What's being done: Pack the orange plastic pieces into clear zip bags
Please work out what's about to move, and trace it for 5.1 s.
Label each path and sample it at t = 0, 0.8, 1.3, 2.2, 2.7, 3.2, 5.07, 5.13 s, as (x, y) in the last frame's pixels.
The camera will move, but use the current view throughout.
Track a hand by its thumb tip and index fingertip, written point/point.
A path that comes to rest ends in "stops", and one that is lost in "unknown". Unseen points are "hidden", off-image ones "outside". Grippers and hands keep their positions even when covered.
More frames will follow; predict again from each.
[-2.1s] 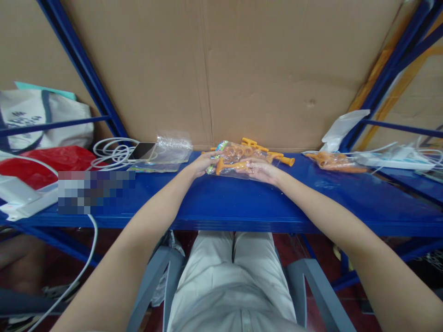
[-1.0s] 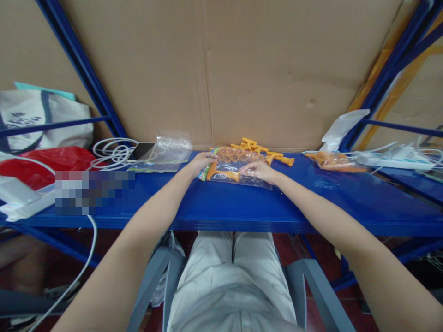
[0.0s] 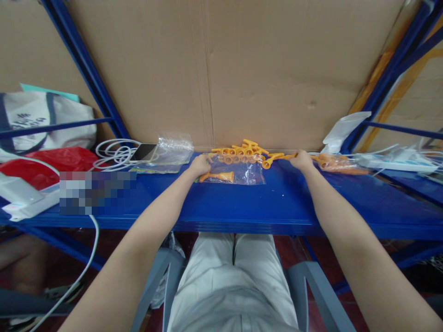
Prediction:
orange plastic leg piece: (284, 158) (258, 164) (237, 165) (233, 168) (231, 169) (230, 170) (235, 169) (235, 169)
orange plastic leg piece: (267, 163) (267, 163) (267, 163) (267, 163) (267, 163) (267, 163) hidden (279, 168)
left hand: (207, 170)/(212, 166) (206, 170)/(212, 165) (219, 168)/(221, 165) (219, 160)/(222, 154) (224, 165)/(229, 165) (223, 162)/(228, 162) (231, 170)/(233, 163) (231, 170)/(234, 163)
right hand: (288, 158)/(289, 156) (265, 157)/(266, 154) (248, 166)/(247, 164) (243, 171)/(243, 166) (240, 180)/(241, 179) (239, 182)/(235, 177) unknown

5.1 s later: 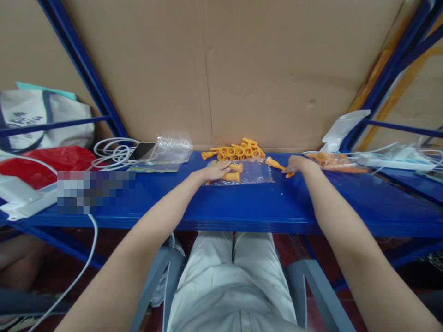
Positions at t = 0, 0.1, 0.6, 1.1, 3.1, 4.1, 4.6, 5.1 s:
orange plastic leg piece: hidden (279, 167) (278, 159) (272, 165) hidden (241, 164) stops
left hand: (230, 169)/(233, 162) (231, 169)/(233, 162) (229, 168)/(231, 162) (228, 167)/(228, 161) (233, 166)/(231, 156) (233, 167)/(234, 156) (227, 163)/(227, 155) (227, 166)/(229, 158)

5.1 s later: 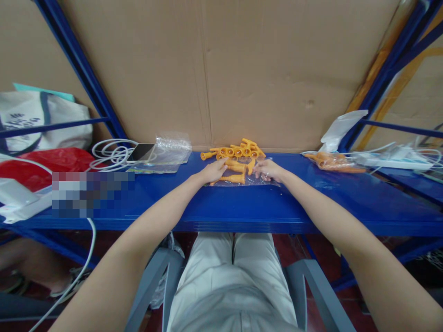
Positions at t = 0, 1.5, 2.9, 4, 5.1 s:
orange plastic leg piece: (249, 143) (249, 143) (249, 143) (258, 147) (284, 152)
left hand: (226, 166)/(228, 158) (233, 171)/(231, 175) (238, 169)/(239, 171) (238, 168)/(239, 169) (237, 168)/(240, 165)
right hand: (252, 170)/(254, 171) (243, 183)/(239, 180) (262, 165)/(256, 156) (269, 150)/(267, 147) (278, 152)/(283, 140)

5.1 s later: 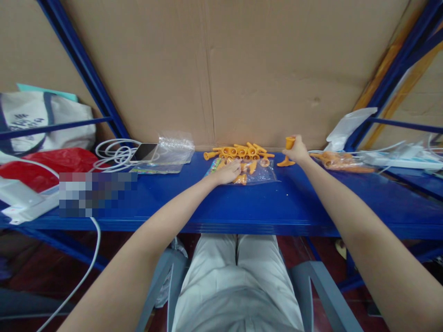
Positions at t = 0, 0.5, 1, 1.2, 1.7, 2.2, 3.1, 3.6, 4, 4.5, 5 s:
orange plastic leg piece: (289, 151) (290, 152) (290, 152) (286, 155) (265, 172) (246, 172) (242, 169) stops
orange plastic leg piece: (265, 160) (265, 160) (265, 160) (265, 160) (265, 160) (265, 160) (265, 160) (265, 160) (267, 160) (273, 163) (280, 170)
left hand: (241, 168)/(243, 165) (241, 168)/(243, 163) (238, 167)/(241, 171) (230, 159)/(234, 161) (231, 161)/(226, 154) (232, 161)/(228, 155) (231, 159)/(227, 152) (232, 165)/(234, 162) stops

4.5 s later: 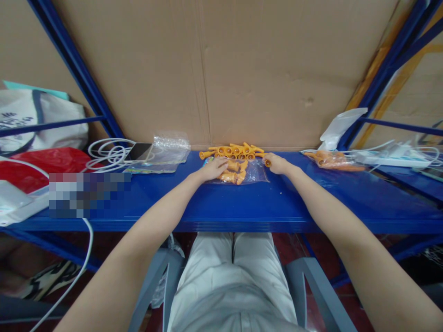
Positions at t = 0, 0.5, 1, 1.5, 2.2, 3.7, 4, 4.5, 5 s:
orange plastic leg piece: (267, 162) (274, 169) (270, 166) (274, 165) (274, 167) (256, 160) (250, 165) (240, 168) (234, 168)
left hand: (227, 165)/(230, 162) (227, 164)/(229, 161) (228, 165)/(229, 161) (228, 165)/(231, 162) (231, 165)/(230, 160) (224, 154)/(225, 157) (216, 153)/(212, 159) (216, 153)/(213, 159) (218, 158)/(216, 161)
right hand: (269, 166)/(260, 163) (274, 167)/(272, 167) (268, 167)/(265, 167) (286, 165)/(277, 161) (287, 168)/(279, 166) (259, 163)/(256, 163) (254, 170)/(253, 171) (241, 173)/(241, 174) (243, 173)/(235, 170)

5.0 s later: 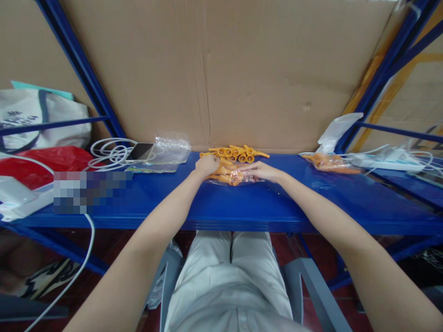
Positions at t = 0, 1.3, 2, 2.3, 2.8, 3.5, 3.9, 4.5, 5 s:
clear zip bag with colorful header: (234, 173) (234, 173) (235, 173) (238, 175) (249, 179) (251, 178) (250, 176) (242, 184) (243, 181)
right hand: (242, 174)/(234, 170) (243, 178)/(250, 180) (252, 170)/(254, 172) (263, 163)/(262, 168) (270, 157)/(274, 161) (267, 151)/(268, 154) (268, 147)/(269, 151) (250, 159)/(251, 158) (253, 163)/(253, 160)

